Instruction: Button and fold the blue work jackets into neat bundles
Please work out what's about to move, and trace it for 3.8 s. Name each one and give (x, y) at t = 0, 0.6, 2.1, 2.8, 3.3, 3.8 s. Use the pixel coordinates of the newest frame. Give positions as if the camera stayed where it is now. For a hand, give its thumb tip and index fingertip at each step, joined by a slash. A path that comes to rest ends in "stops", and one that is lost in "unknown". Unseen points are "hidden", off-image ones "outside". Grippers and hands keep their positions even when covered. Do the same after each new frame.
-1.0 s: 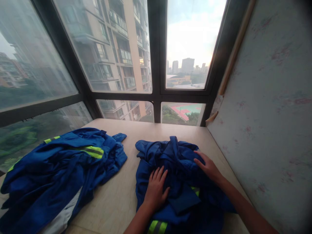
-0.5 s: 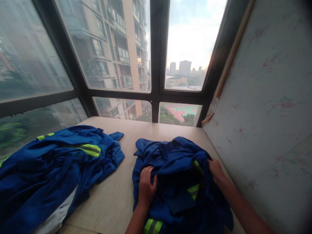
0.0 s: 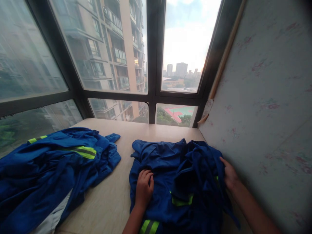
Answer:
blue work jacket with reflective stripes: (176, 185) (174, 187) (170, 174) (167, 174) stops
left hand: (152, 177)/(154, 175) (153, 184)/(159, 178) (137, 173)/(137, 172) (144, 167)/(141, 163) unknown
right hand: (216, 160)/(208, 160) (180, 187)/(176, 173) (187, 107)/(189, 107) (191, 193)/(193, 188) (216, 140)/(214, 140) (194, 149)/(195, 144)

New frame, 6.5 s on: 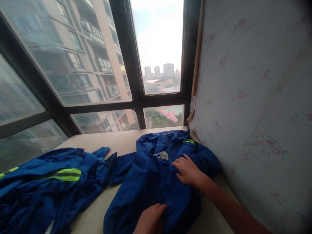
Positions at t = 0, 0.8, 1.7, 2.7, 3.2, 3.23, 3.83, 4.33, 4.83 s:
blue work jacket with reflective stripes: (158, 179) (161, 183) (159, 180) (163, 180) (172, 188) (172, 188) (174, 187) (174, 185) (175, 182)

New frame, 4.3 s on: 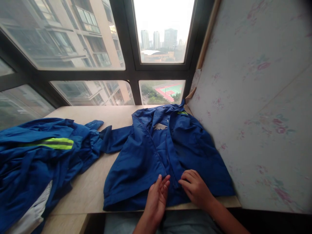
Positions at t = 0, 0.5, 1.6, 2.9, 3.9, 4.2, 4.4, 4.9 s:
left hand: (163, 177)/(163, 178) (165, 178)/(165, 180) (167, 178)/(167, 184) (166, 179)/(168, 186) (166, 180)/(169, 187) (168, 176)/(169, 185) (168, 177)/(170, 187) (162, 170)/(166, 179)
right hand: (185, 183)/(178, 183) (183, 190)/(175, 189) (176, 186)/(172, 186) (172, 185)/(169, 185) (175, 184)/(168, 183) (173, 187)/(168, 186) stops

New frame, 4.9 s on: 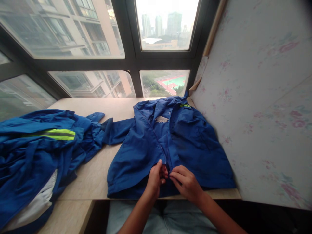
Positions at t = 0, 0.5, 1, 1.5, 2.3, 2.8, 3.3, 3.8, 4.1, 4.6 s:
left hand: (163, 161)/(166, 170) (167, 167)/(169, 177) (168, 169)/(168, 182) (168, 170)/(168, 183) (169, 168)/(171, 172) (170, 168)/(172, 171) (169, 167)/(172, 171) (168, 168)/(171, 179) (169, 171)/(170, 183) (170, 171)/(171, 183)
right hand: (173, 177)/(169, 178) (173, 176)/(169, 178) (173, 177)/(169, 178) (172, 177)/(168, 180) (177, 172)/(172, 169) (174, 171)/(171, 172) (174, 178)/(170, 176) (174, 176)/(170, 176) (174, 175)/(170, 175) (175, 173)/(173, 174)

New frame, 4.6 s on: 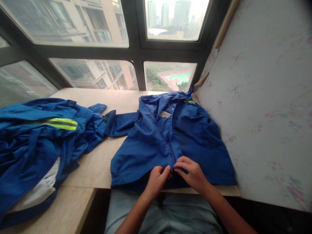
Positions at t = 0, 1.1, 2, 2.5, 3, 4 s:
right hand: (176, 167)/(174, 168) (177, 170)/(173, 169) (176, 169)/(172, 169) (175, 170)/(172, 171) (177, 169)/(172, 171) (174, 173)/(169, 175)

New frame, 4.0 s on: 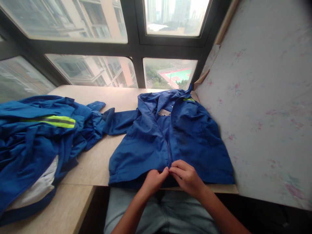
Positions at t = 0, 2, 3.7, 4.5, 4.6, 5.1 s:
blue work jacket with reflective stripes: (170, 137) (165, 147) (168, 136) (172, 140) stops
right hand: (173, 171)/(168, 173) (174, 109)/(170, 109) (178, 90)/(177, 88) (195, 106)/(197, 99) (196, 107)/(199, 99) (188, 114)/(191, 105)

